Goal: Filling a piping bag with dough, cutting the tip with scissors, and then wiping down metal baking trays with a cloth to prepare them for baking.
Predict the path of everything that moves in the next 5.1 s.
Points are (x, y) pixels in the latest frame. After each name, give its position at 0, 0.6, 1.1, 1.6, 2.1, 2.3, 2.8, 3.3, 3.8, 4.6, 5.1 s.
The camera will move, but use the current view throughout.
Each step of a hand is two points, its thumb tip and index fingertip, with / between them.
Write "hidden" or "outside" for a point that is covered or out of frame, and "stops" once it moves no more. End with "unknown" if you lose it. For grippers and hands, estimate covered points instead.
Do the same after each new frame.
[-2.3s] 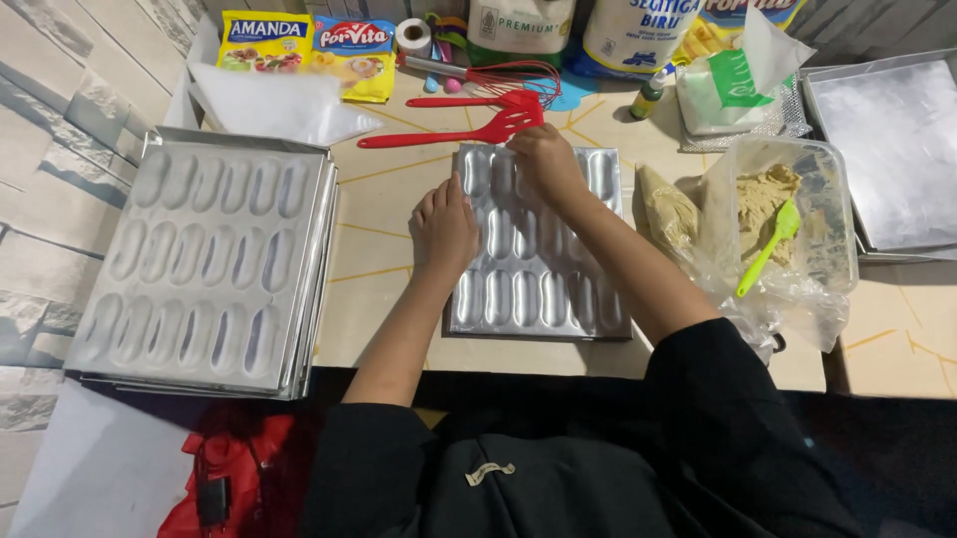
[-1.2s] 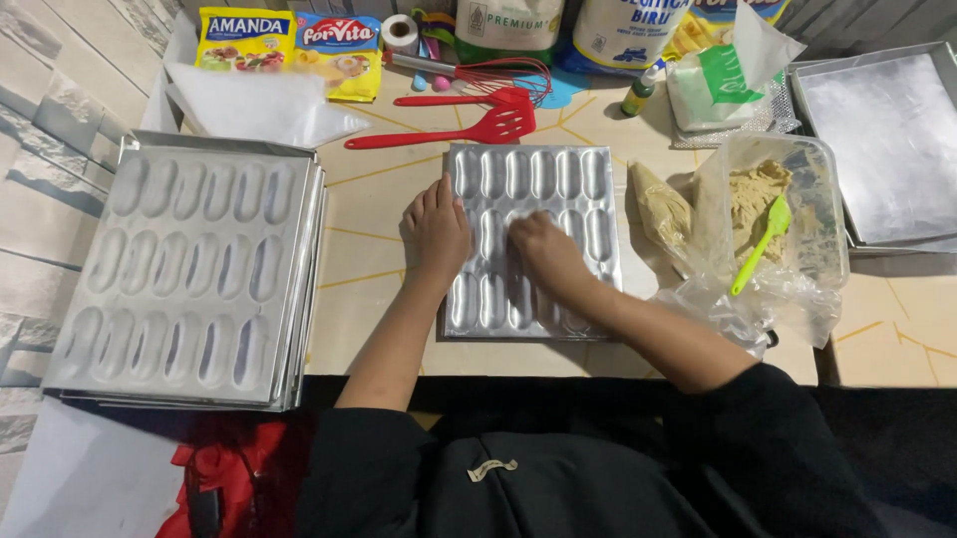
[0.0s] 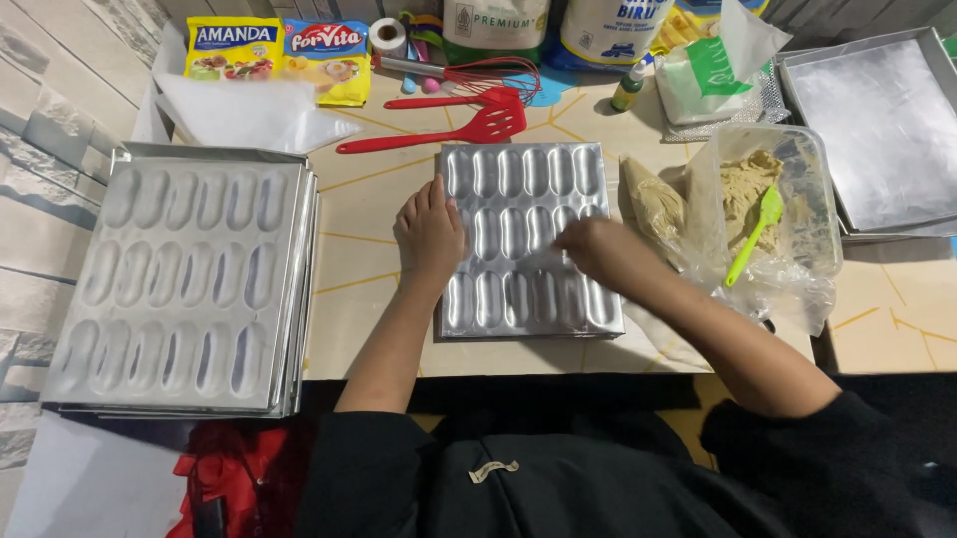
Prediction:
shiny metal baking tray with oval molds: (528, 238) (525, 238) (527, 237) (528, 237) (528, 238) (526, 237) (527, 237) (528, 238) (531, 239) (517, 247) (506, 258)
small white wiping cloth: (541, 259) (559, 241) (580, 151) (585, 224) (560, 136) (485, 146) (570, 135) (608, 236) (633, 319) (642, 319) (642, 319)
left hand: (450, 204)/(438, 179) (449, 204)/(437, 181) (449, 203)/(437, 179) (451, 203)/(439, 179) (451, 203)/(440, 180) (449, 203)/(438, 180) (449, 203)/(438, 179) (450, 203)/(439, 181) (451, 206)/(440, 183) (440, 222)/(421, 188) (428, 278)/(421, 235)
right hand: (570, 254)/(557, 252) (574, 264)/(562, 256) (592, 161)/(584, 159) (595, 256)/(589, 244) (561, 159)/(558, 158) (491, 173)/(483, 167) (576, 164)/(566, 148) (608, 259)/(602, 239) (647, 353)/(632, 334) (666, 242)/(689, 199) (651, 235)/(675, 184)

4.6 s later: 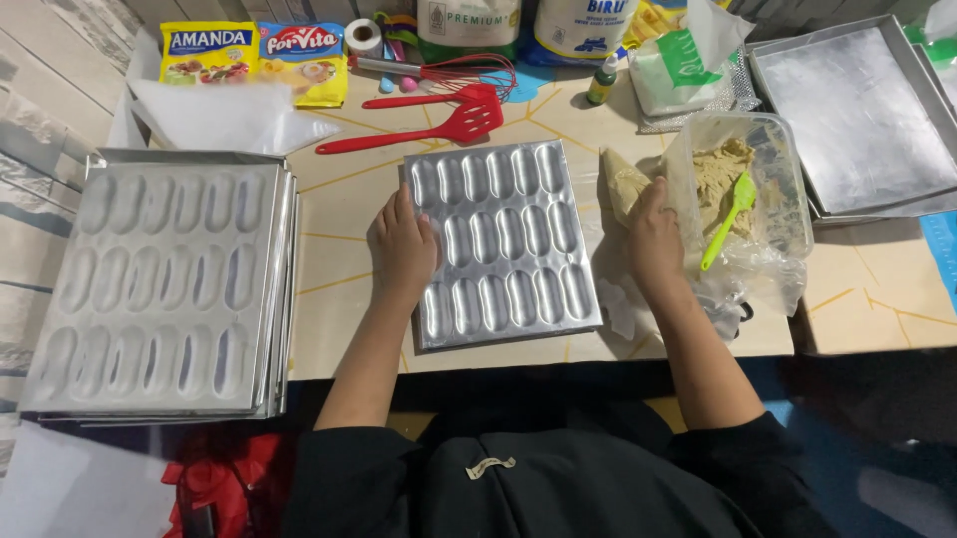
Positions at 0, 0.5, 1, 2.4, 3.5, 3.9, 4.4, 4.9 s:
shiny metal baking tray with oval molds: (498, 241) (486, 251) (523, 246) stops
clear piping bag filled with dough: (631, 194) (622, 183) (565, 249) (391, 253) (452, 241) (473, 241) (469, 236) (447, 235)
left hand: (422, 219)/(402, 186) (412, 274)/(403, 232) (525, 269)/(525, 246) (359, 216)/(374, 210) (407, 214)/(414, 221) (387, 239)/(448, 194) (431, 198)/(437, 212) (408, 199)/(411, 204)
right hand: (646, 231)/(666, 187) (629, 224)/(649, 172) (587, 284)/(592, 233) (539, 320)/(544, 271) (549, 281)/(561, 286) (555, 248)/(536, 245) (603, 259)/(621, 232) (607, 315)/(663, 223)

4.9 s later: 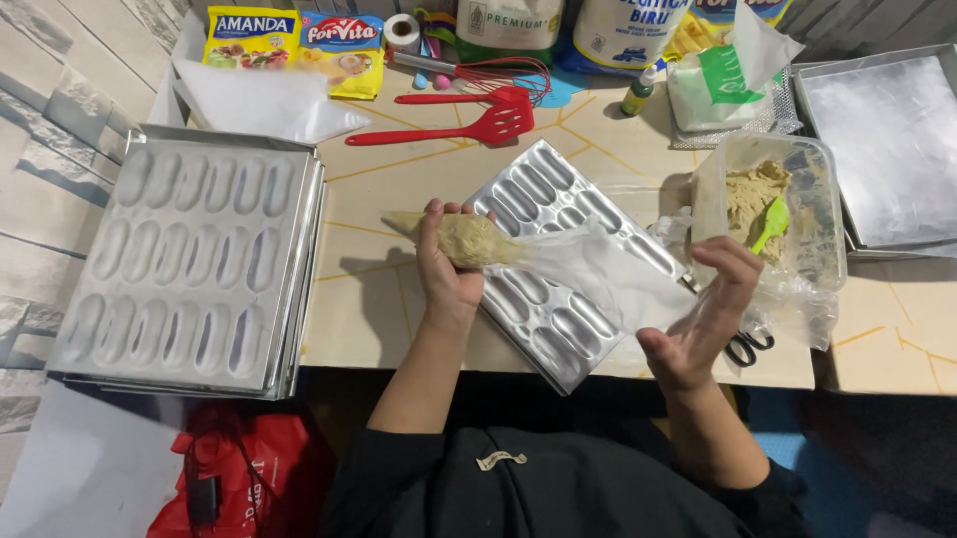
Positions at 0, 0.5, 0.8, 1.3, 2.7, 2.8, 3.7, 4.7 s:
clear piping bag filled with dough: (473, 241) (461, 246) (471, 250) (490, 254) (526, 283) (526, 284) (569, 295) (550, 282)
left hand: (437, 202)/(439, 206) (421, 212)/(418, 215) (428, 212)/(439, 222) (435, 216)/(442, 214) (494, 230)/(496, 246) (485, 232)/(490, 248) (540, 255)/(554, 264) (526, 242)/(512, 245)
right hand: (630, 341)/(697, 250) (631, 235)/(618, 262) (666, 300)/(659, 281) (551, 317)/(526, 294) (562, 283)/(560, 274) (572, 289)/(573, 285) (663, 261)/(611, 299) (601, 259)/(589, 275)

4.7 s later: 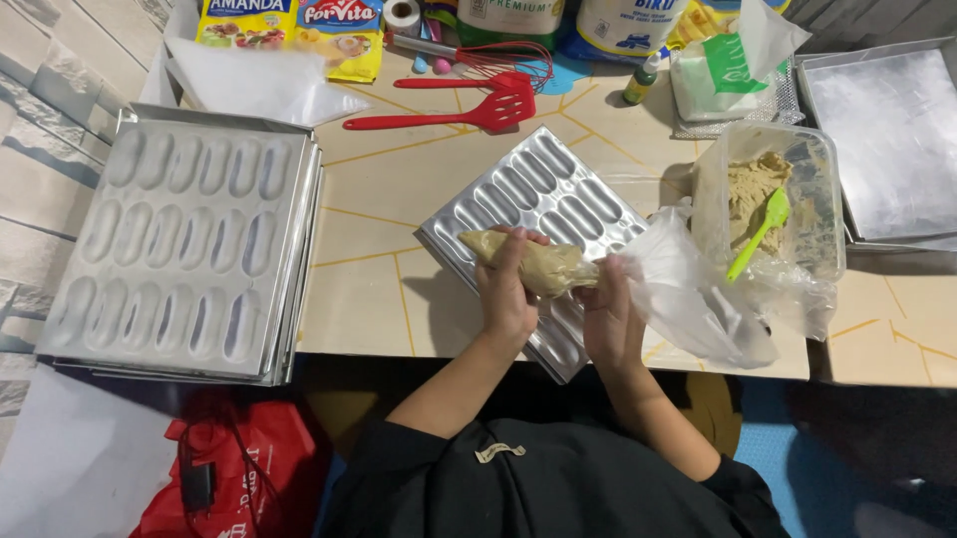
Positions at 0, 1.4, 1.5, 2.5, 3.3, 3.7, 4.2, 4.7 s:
clear piping bag filled with dough: (547, 267) (541, 269) (565, 281) (634, 265) (539, 277) (506, 270) (501, 268) (498, 268)
left hand: (524, 227)/(509, 231) (501, 229)/(509, 234) (549, 235)/(547, 241) (588, 331)/(560, 270) (519, 234)/(534, 247) (483, 227)/(500, 246) stops
right hand: (599, 245)/(587, 261) (597, 260)/(598, 255) (624, 256)/(602, 263) (733, 240)/(684, 266) (628, 256)/(573, 299) (572, 223)/(536, 275) (567, 221)/(534, 274) (561, 221)/(530, 274)

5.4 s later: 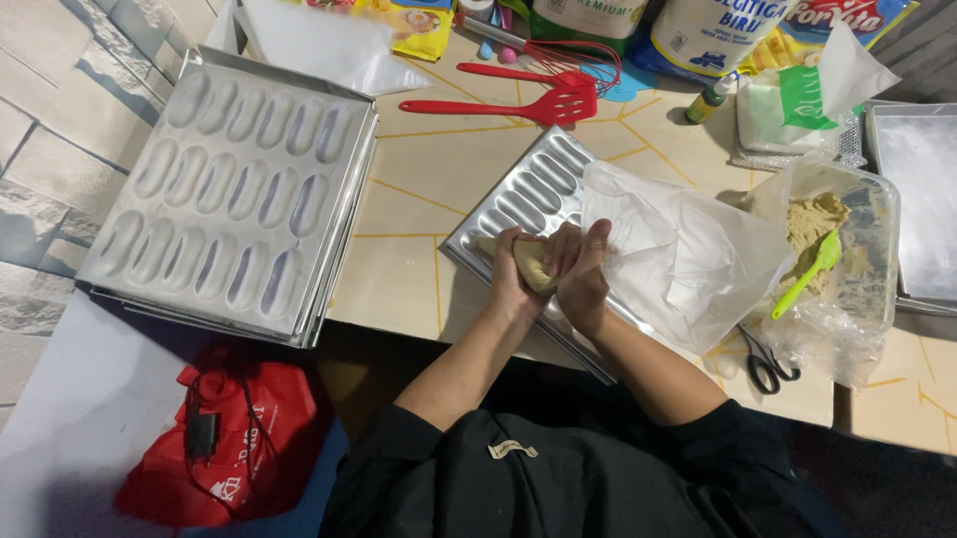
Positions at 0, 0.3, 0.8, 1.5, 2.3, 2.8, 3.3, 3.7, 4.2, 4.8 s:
shiny metal baking tray with oval molds: (580, 251) (580, 251) (592, 244) (591, 234) stops
clear piping bag filled with dough: (535, 263) (558, 251) (671, 224) (579, 280) (561, 271) stops
left hand: (523, 229)/(535, 244) (536, 214)/(554, 229) (591, 342)/(591, 303) (570, 238)/(579, 253) (549, 235)/(558, 253) (549, 236)/(558, 250) (551, 228)/(553, 244) (542, 230)/(548, 249) (541, 236)/(550, 249) (545, 240)/(554, 253)
right hand: (611, 227)/(568, 273) (663, 212)/(608, 258) (792, 191)/(732, 231) (686, 267)/(621, 303) (660, 237)/(599, 283) (654, 231)/(594, 281) (651, 250)/(590, 296) (635, 238)/(583, 291) (633, 237)/(582, 289) (643, 242)/(588, 291)

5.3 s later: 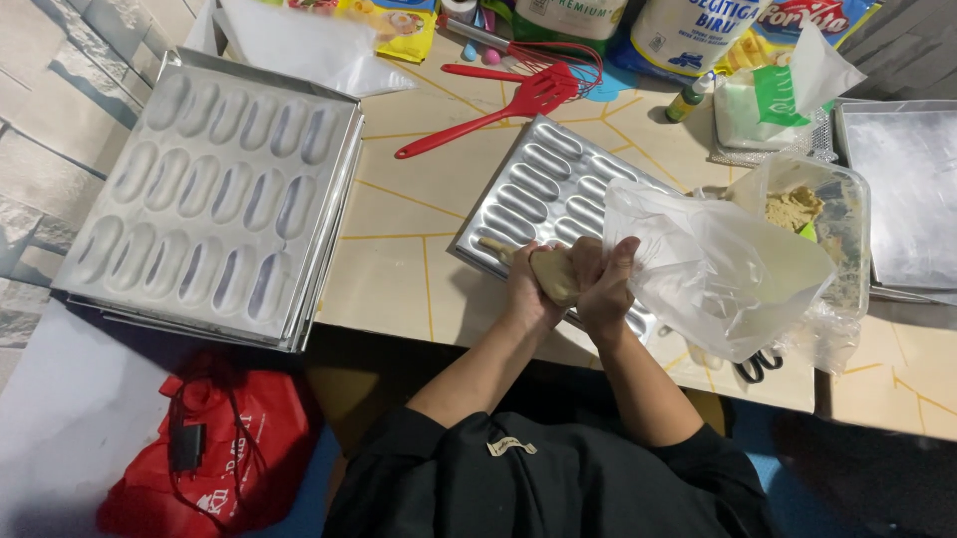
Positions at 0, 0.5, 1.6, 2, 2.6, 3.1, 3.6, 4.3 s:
left hand: (539, 242)/(548, 253) (536, 244)/(550, 256) (539, 248)/(553, 262) (526, 244)/(553, 256) (525, 252)/(556, 251) (510, 287)/(522, 313) (540, 241)/(540, 235) (511, 232)/(522, 231)
right hand: (636, 237)/(586, 289) (636, 241)/(589, 293) (657, 251)/(607, 297) (664, 246)/(605, 296) stops

